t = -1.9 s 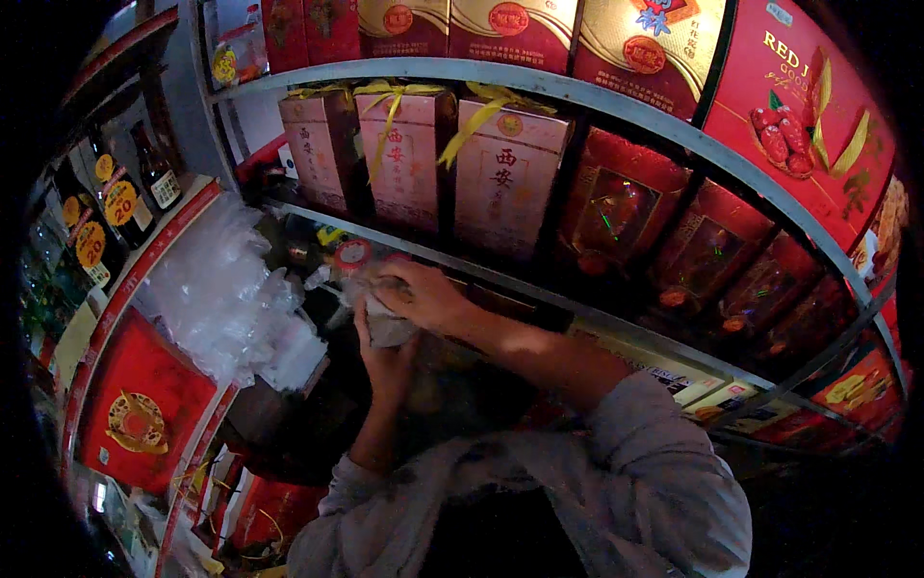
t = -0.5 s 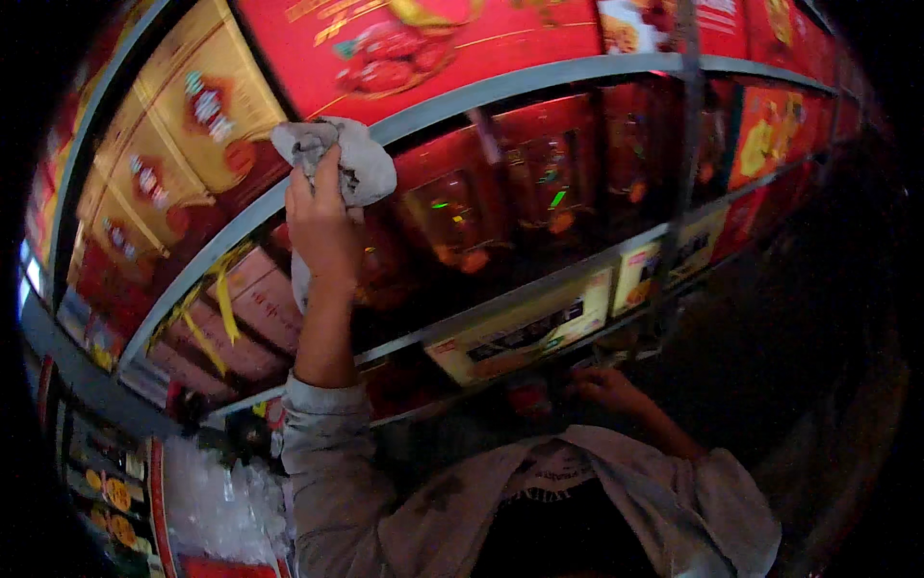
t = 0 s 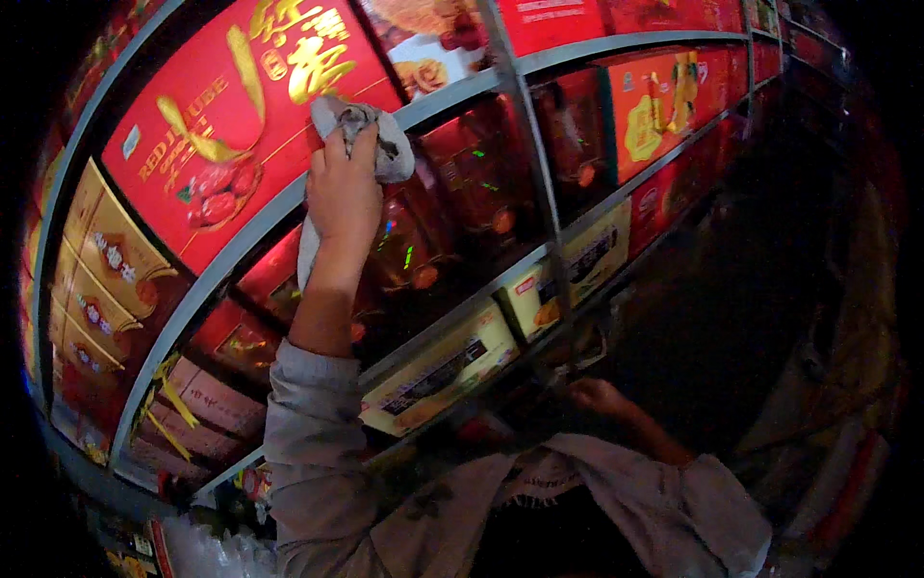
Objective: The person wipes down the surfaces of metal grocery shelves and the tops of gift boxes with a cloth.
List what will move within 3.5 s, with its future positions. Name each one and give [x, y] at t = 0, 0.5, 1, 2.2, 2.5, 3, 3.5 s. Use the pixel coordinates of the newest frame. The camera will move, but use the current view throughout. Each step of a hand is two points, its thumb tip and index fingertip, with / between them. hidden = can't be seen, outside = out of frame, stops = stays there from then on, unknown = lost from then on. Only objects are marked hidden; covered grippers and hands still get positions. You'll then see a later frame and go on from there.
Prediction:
grey-white cleaning cloth: [368, 142] [450, 88] [565, 319] [458, 350] [411, 430] [613, 320] [683, 180]
left hand: [360, 169]/[370, 130] [445, 111]/[453, 85] [566, 296]/[567, 274] [405, 520]/[399, 508] [411, 520]/[404, 508] [454, 389]/[446, 375] [431, 153]/[411, 114]
right hand: [574, 398]/[568, 389] [603, 392]/[600, 387] [617, 397]/[612, 381] [444, 357]/[444, 342] [417, 421]/[409, 409] [626, 302]/[618, 279] [681, 150]/[669, 112]

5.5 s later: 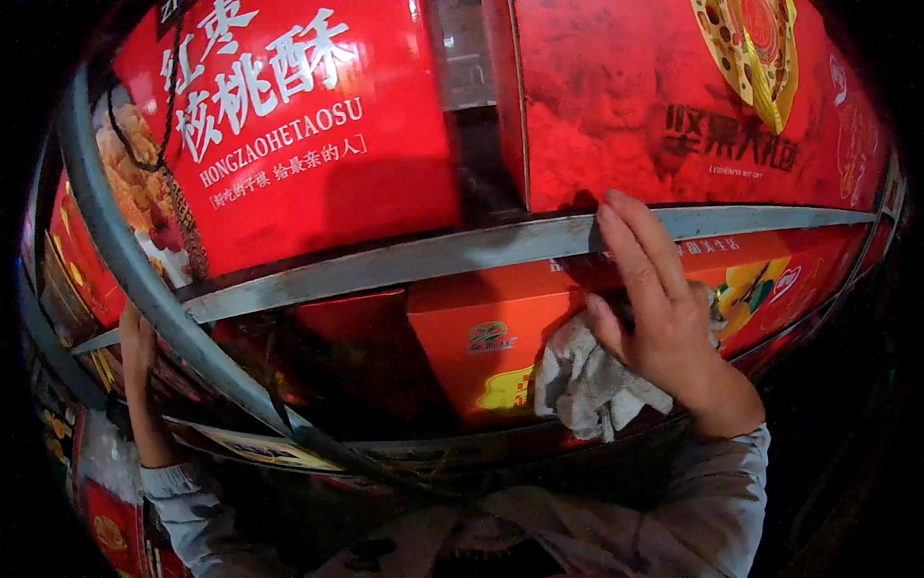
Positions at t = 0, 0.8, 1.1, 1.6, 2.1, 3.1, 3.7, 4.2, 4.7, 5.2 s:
grey-white cleaning cloth: [599, 379] [496, 361] [464, 351] [514, 383] [392, 258] [328, 192] [277, 198] [244, 207] [310, 173] [344, 158]
red walnut pastry gift box: [260, 130] [278, 137] [250, 141] [236, 153] [202, 169] [197, 162] stops
left hand: [146, 301]/[147, 284] [223, 202]/[218, 188] [158, 207]/[166, 183] [122, 266]/[128, 247] [132, 264]/[136, 249] [131, 270]/[132, 258] [144, 276]/[146, 268] [149, 281]/[150, 270] [153, 284]/[154, 272] [150, 284]/[148, 279]
right hand: [612, 301]/[608, 215] [457, 216]/[401, 166] [407, 192]/[389, 158] [390, 227]/[357, 180] [272, 216]/[271, 187] [231, 63]/[266, 35] [283, 204]/[279, 174] [231, 209]/[240, 180] [322, 181]/[324, 166] [335, 195]/[345, 181]

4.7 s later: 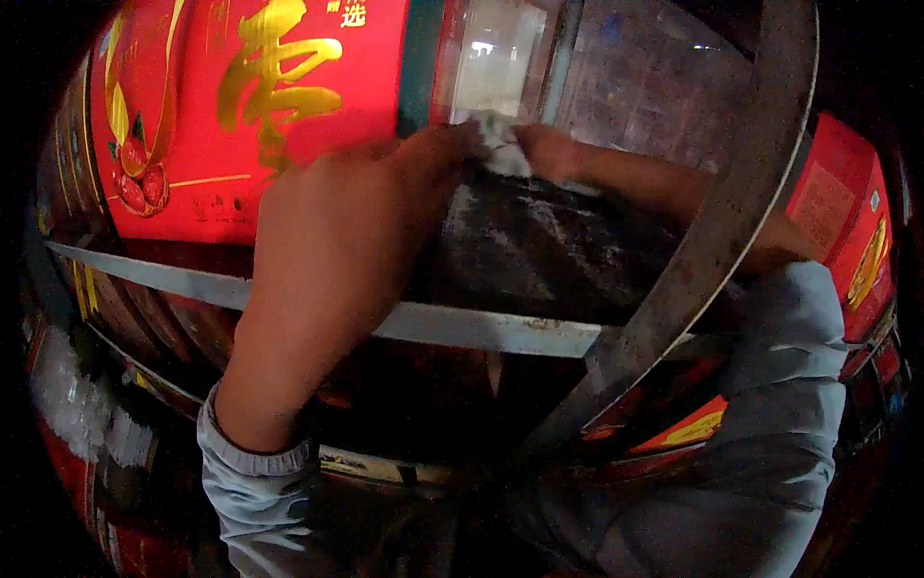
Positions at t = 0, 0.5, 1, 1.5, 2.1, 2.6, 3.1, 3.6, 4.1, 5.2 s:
grey-white cleaning cloth: [501, 147] [617, 166] [566, 169] [684, 214] [668, 254] [705, 244] [806, 245] [839, 305] [834, 303] [766, 270]
red nut gift box with yellow handle: [849, 217] [849, 217] [849, 217] [849, 217] [849, 217] [849, 217] [849, 217] [849, 217] [812, 236] [620, 116]
left hand: [425, 183]/[421, 165] [413, 180]/[407, 170] [423, 181]/[415, 172] [420, 173]/[404, 167] [405, 178]/[389, 174] [396, 177]/[381, 174] [299, 133]/[305, 107] [783, 268]/[780, 225] [786, 249]/[745, 200] [748, 300]/[752, 297]
right hand: [521, 162]/[515, 147] [606, 194]/[590, 180] [625, 197]/[620, 188] [700, 238]/[683, 220] [689, 288]/[661, 253] [722, 273]/[707, 245] [824, 285]/[809, 247] [858, 311]/[848, 301] [853, 303]/[837, 299] [781, 289]/[771, 274]

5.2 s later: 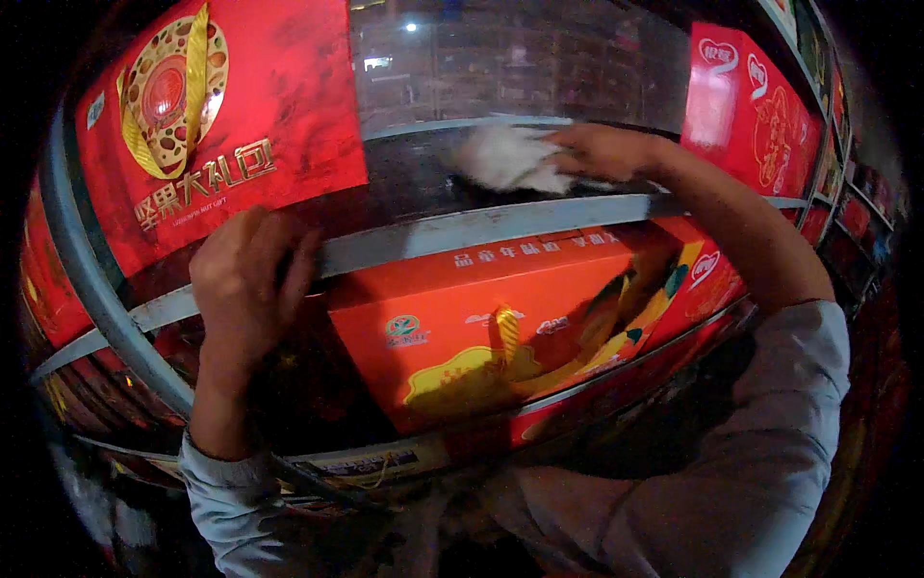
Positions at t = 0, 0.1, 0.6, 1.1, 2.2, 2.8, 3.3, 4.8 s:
grey-white cleaning cloth: [513, 159] [562, 147] [397, 145] [584, 129] [520, 163] [427, 155] [817, 227] [772, 163]
left hand: [298, 231]/[287, 226] [306, 247]/[294, 242] [316, 255]/[296, 250] [271, 295]/[250, 284] [281, 251]/[267, 240] [302, 240]/[282, 236] [296, 235]/[278, 223] unknown
right hand: [550, 172]/[535, 160] [582, 159]/[581, 152] [391, 146]/[373, 137] [593, 138]/[581, 133] [559, 174]/[533, 148] [429, 166]/[411, 140] [820, 192]/[819, 184] [794, 171]/[783, 143]

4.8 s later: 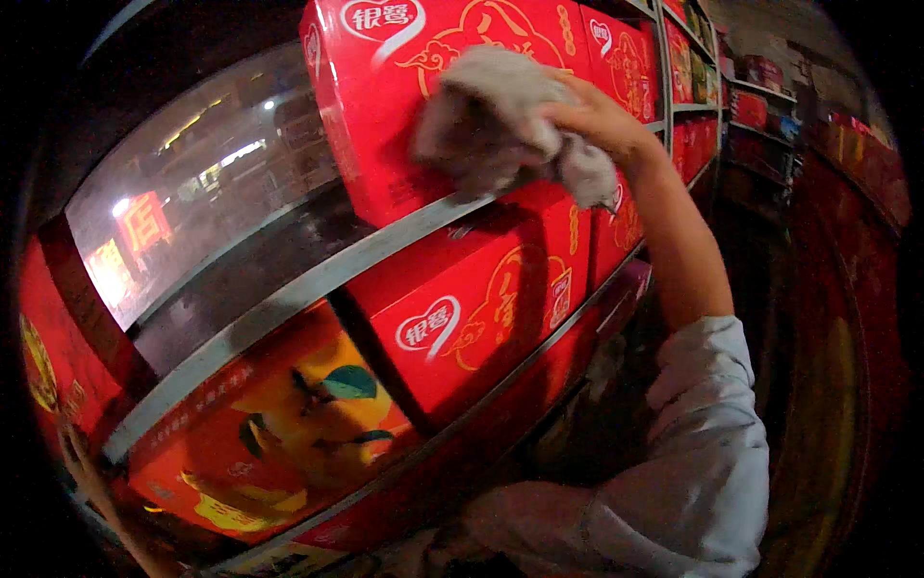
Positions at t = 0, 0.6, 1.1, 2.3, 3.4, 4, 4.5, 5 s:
grey-white cleaning cloth: [498, 123] [590, 126] [585, 127] [357, 301] [349, 186] [479, 117] [413, 158] [427, 169]
red Yinlu porridge gift box: [440, 94] [452, 88] [442, 91] [152, 221] [221, 229] stops
right hand: [535, 110]/[516, 79] [611, 104]/[594, 118] [602, 103]/[583, 118] [369, 268]/[322, 246] [365, 186]/[360, 188] [495, 115]/[489, 121] [421, 149]/[408, 157] [450, 172]/[442, 165]

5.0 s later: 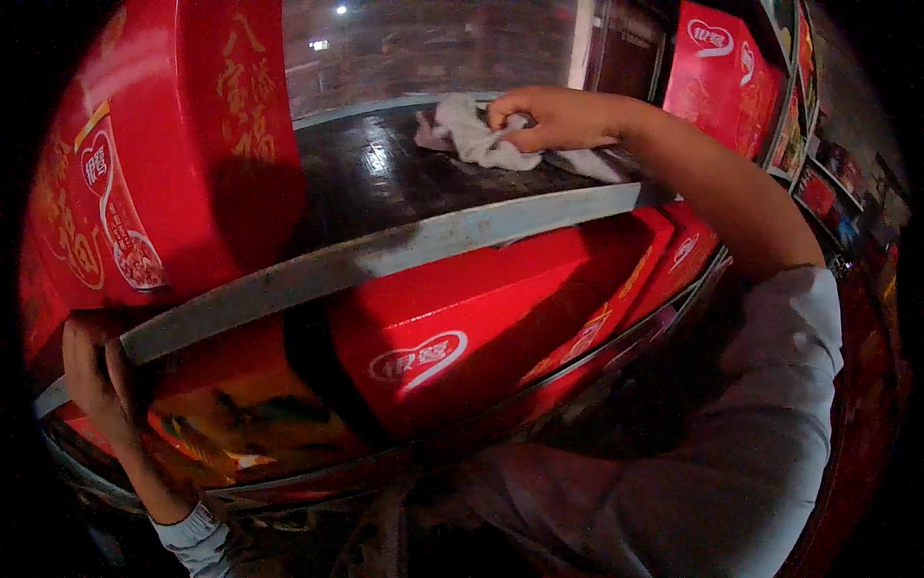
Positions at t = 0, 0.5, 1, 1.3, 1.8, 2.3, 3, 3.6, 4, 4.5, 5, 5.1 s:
grey-white cleaning cloth: [484, 134] [750, 141] [526, 152] [629, 148] [598, 137] [725, 174] [742, 156] [744, 149] [708, 171] [689, 118] [612, 156] [610, 152]
red Yinlu porridge gift box: [725, 84] [725, 84] [725, 84] [725, 84] [725, 84] [725, 84] [680, 94] [686, 97] [603, 69] [589, 62] stops
left hand: [102, 337]/[95, 327] [115, 317]/[103, 315] [136, 325]/[124, 337] [111, 327]/[104, 325] [88, 303]/[79, 288] [100, 308]/[76, 279] [704, 112]/[649, 73] [671, 80]/[610, 50] [415, 10]/outside [537, 103]/[520, 86] [580, 181]/[581, 179] [580, 183]/[581, 180]
right hand: [513, 150]/[505, 136] [751, 141]/[732, 104] [556, 160]/[510, 154] [623, 140]/[603, 134] [593, 123]/[573, 127] [741, 179]/[720, 152] [761, 141]/[744, 134] [753, 135]/[740, 129] [726, 151]/[704, 140] [716, 76]/[704, 61] [614, 156]/[582, 134] [606, 149]/[576, 129]

